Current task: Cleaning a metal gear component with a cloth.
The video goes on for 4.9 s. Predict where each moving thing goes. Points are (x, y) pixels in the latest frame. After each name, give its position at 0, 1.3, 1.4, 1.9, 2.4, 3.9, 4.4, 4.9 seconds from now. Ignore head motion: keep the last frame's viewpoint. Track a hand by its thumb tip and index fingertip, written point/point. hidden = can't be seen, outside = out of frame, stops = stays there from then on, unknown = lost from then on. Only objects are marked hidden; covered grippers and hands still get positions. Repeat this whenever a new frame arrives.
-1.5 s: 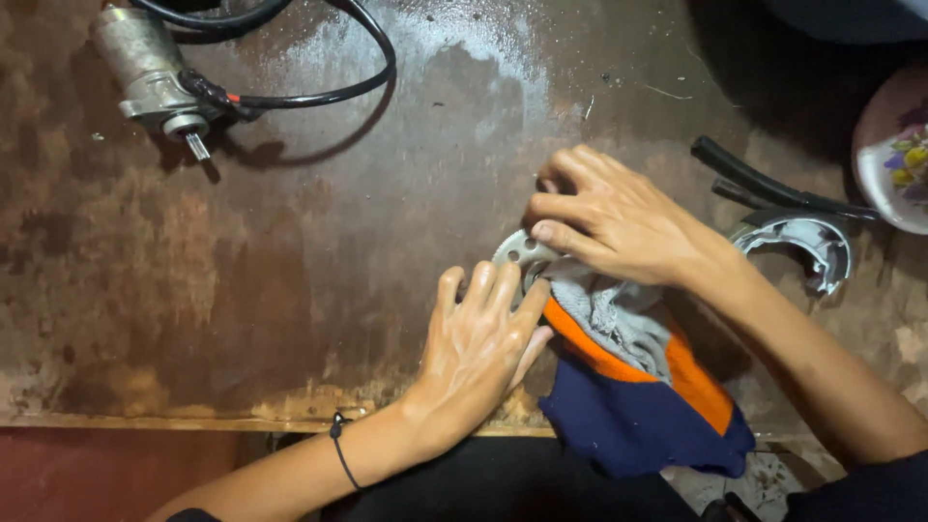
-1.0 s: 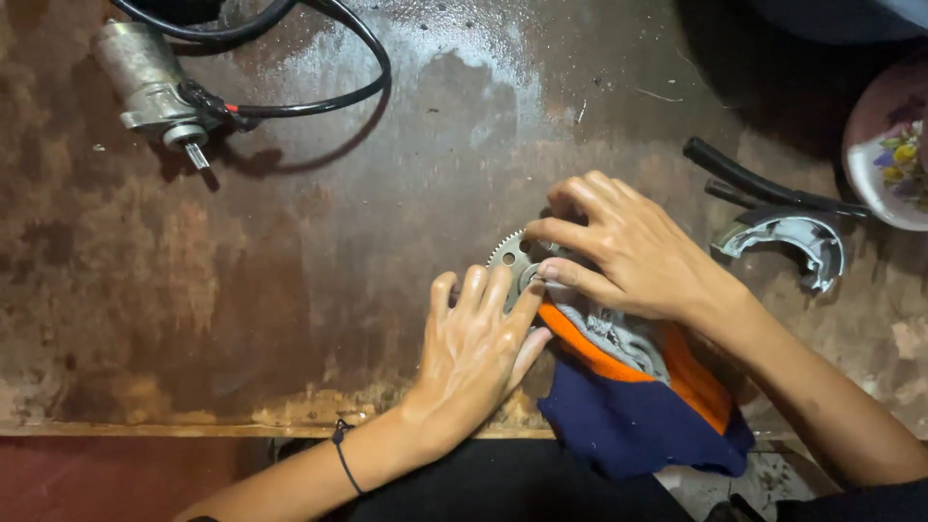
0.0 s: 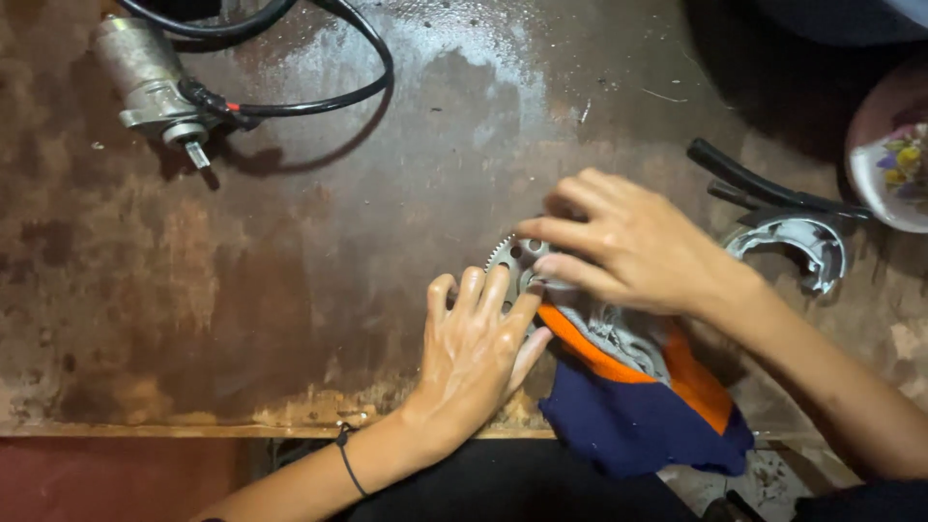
perforated metal gear: (534, 281) (541, 274) (541, 271) (537, 272) (538, 269) (546, 272) (557, 259) (595, 275)
navy, orange and grey cloth: (645, 377) (612, 343) (618, 345) (615, 351) (614, 357) (605, 352) (630, 349) (610, 362)
left hand: (543, 335)/(532, 292) (541, 308)/(542, 251) (542, 302)/(543, 245) (542, 302)/(538, 250) (541, 300)/(536, 247) (551, 330)/(553, 226) (521, 338)/(511, 211) (561, 330)/(559, 249)
right hand: (545, 263)/(534, 222) (615, 331)/(581, 284) (614, 339)/(585, 302) (622, 333)/(581, 290) (605, 342)/(574, 304) (581, 325)/(561, 276) (542, 290)/(563, 264) (612, 280)/(611, 268)

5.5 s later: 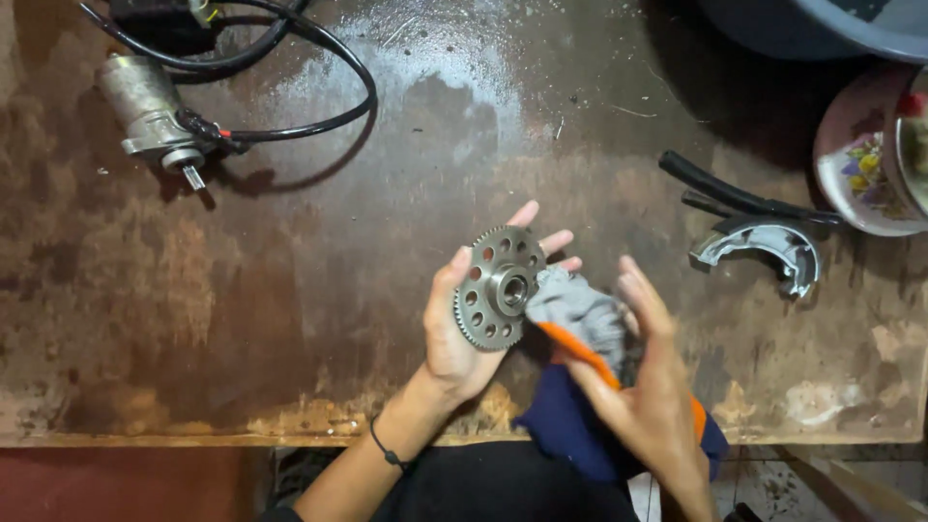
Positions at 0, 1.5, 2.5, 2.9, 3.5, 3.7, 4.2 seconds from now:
perforated metal gear: (502, 287) (492, 285) (455, 278) (503, 276) (575, 317) (599, 322) (627, 339)
navy, orange and grey cloth: (594, 370) (593, 358) (656, 339) (592, 365) (594, 397) (591, 407) (623, 424)
left hand: (464, 245)/(535, 208) (448, 270)/(535, 191) (383, 265)/(465, 178) (462, 251)/(537, 185) (567, 302)/(632, 228) (618, 353)/(695, 284) (640, 383)/(774, 306)
right hand: (564, 356)/(591, 285) (636, 344)/(651, 303) (692, 297)/(706, 291) (518, 364)/(525, 292) (592, 375)/(554, 317) (593, 368)/(574, 352) (655, 330)/(618, 300)

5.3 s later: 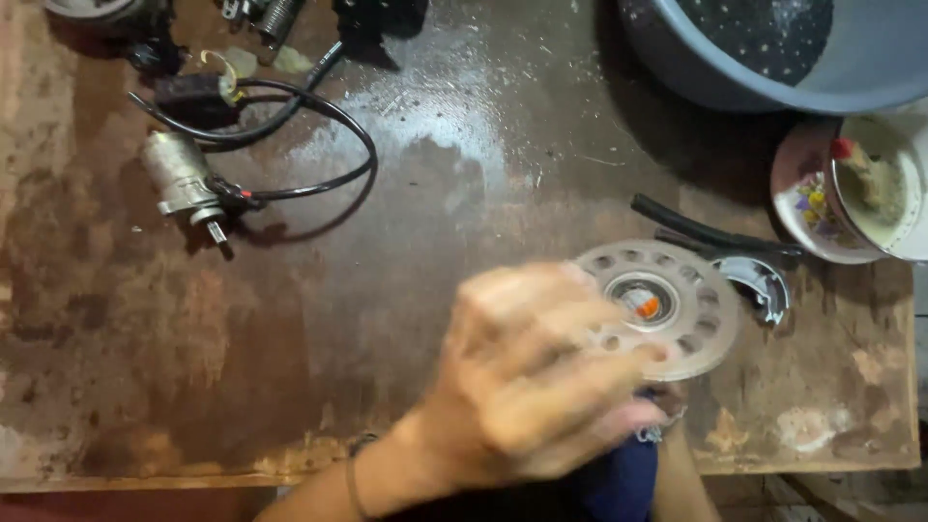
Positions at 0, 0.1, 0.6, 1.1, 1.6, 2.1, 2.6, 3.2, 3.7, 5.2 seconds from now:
perforated metal gear: (645, 307) (635, 308) hidden hidden hidden hidden hidden (570, 314) hidden (487, 284)
left hand: (659, 390)/(666, 347) (664, 386)/(699, 369) (489, 355)/(490, 302) (674, 439)/(590, 411) (448, 314)/(471, 265) (531, 483)/(485, 401) (473, 331)/(447, 270) (538, 457)/(535, 350) (418, 248)/(447, 211) (415, 250)/(528, 225)

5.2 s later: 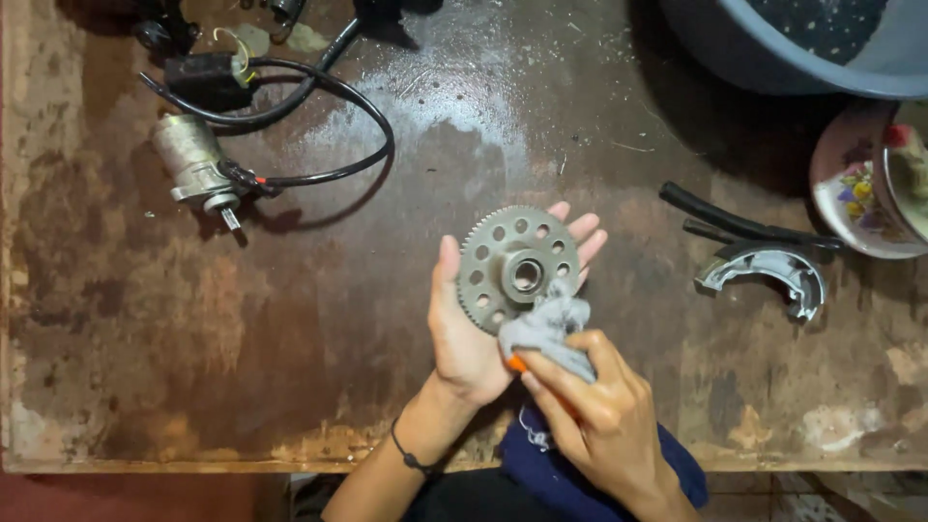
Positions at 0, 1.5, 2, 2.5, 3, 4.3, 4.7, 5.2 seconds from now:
perforated metal gear: (518, 270) (510, 290) (509, 287) (539, 286) (517, 336) (527, 316) (523, 310) (529, 307)
navy, orange and grey cloth: (566, 399) (599, 379) (580, 394) (564, 419) (658, 386) (599, 409) (598, 396) (601, 427)
left hand: (441, 233)/(563, 207) (407, 256)/(518, 202) (430, 255)/(515, 202) (432, 264)/(529, 219) (546, 308)/(535, 303) (533, 378)/(524, 316) (524, 370)/(519, 309) (526, 353)/(524, 305)
right hand: (534, 378)/(529, 349) (573, 362)/(569, 330) (552, 375)/(545, 341) (559, 416)/(550, 381) (704, 337)/(703, 301) (588, 392)/(561, 349) (597, 366)/(567, 329) (568, 438)/(543, 404)

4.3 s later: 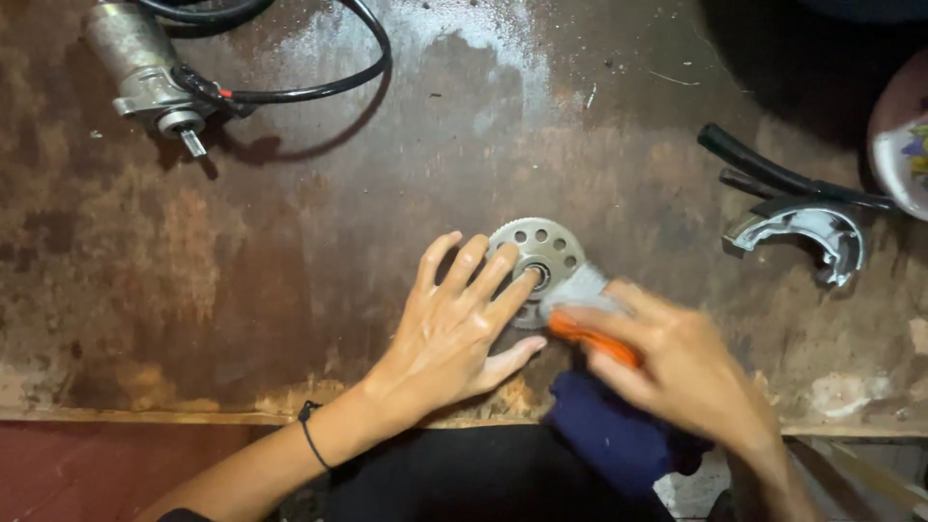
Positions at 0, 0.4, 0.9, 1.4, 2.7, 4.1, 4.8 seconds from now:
navy, orange and grey cloth: (606, 377) (606, 364) (607, 396) (615, 361) (620, 377) (612, 354) (611, 368)
left hand: (536, 343)/(529, 273) (526, 334)/(524, 264) (530, 316)/(531, 259) (533, 288)/(525, 277) (519, 253)/(537, 162) (544, 306)/(533, 249) (541, 308)/(535, 252)
right hand: (594, 358)/(568, 310) (608, 330)/(577, 287) (569, 405)/(544, 369) (598, 315)/(585, 280) (563, 372)/(547, 338) (562, 309)/(541, 274) (569, 323)/(538, 281)

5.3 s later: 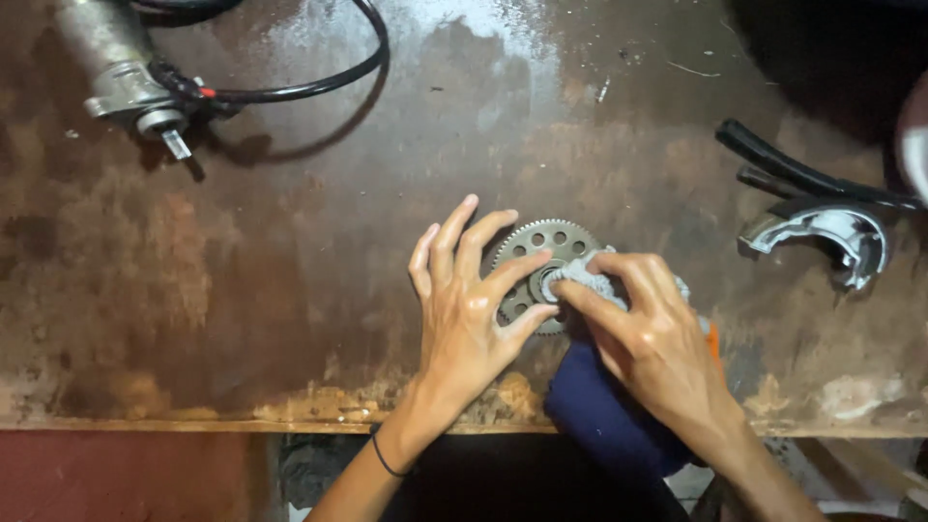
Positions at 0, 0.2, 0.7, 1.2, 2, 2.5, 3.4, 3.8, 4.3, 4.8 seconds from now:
perforated metal gear: (547, 276) (545, 269) (555, 273) (545, 273) (547, 280) (553, 283) (532, 318) (538, 324) (537, 326) (533, 260)
navy, orange and grey cloth: (615, 362) (621, 365) (625, 367) (617, 374) (614, 378) (616, 368) (675, 357) (661, 353) (732, 330) (656, 322)
left hand: (547, 309)/(542, 252) (549, 308)/(544, 250) (545, 329)/(535, 230) (513, 339)/(493, 236) (545, 316)/(532, 258) (552, 320)/(537, 257) (516, 342)/(548, 326) (509, 378)/(528, 324) (545, 371)/(529, 323) (562, 346)/(532, 267)
right hand: (588, 321)/(559, 282) (581, 316)/(552, 279) (558, 308)/(583, 242) (534, 291)/(568, 254) (581, 266)/(609, 239) (599, 223)/(617, 234) (698, 334)/(741, 290) (668, 329)/(709, 274) (775, 310)/(821, 243) (646, 267)/(698, 173)

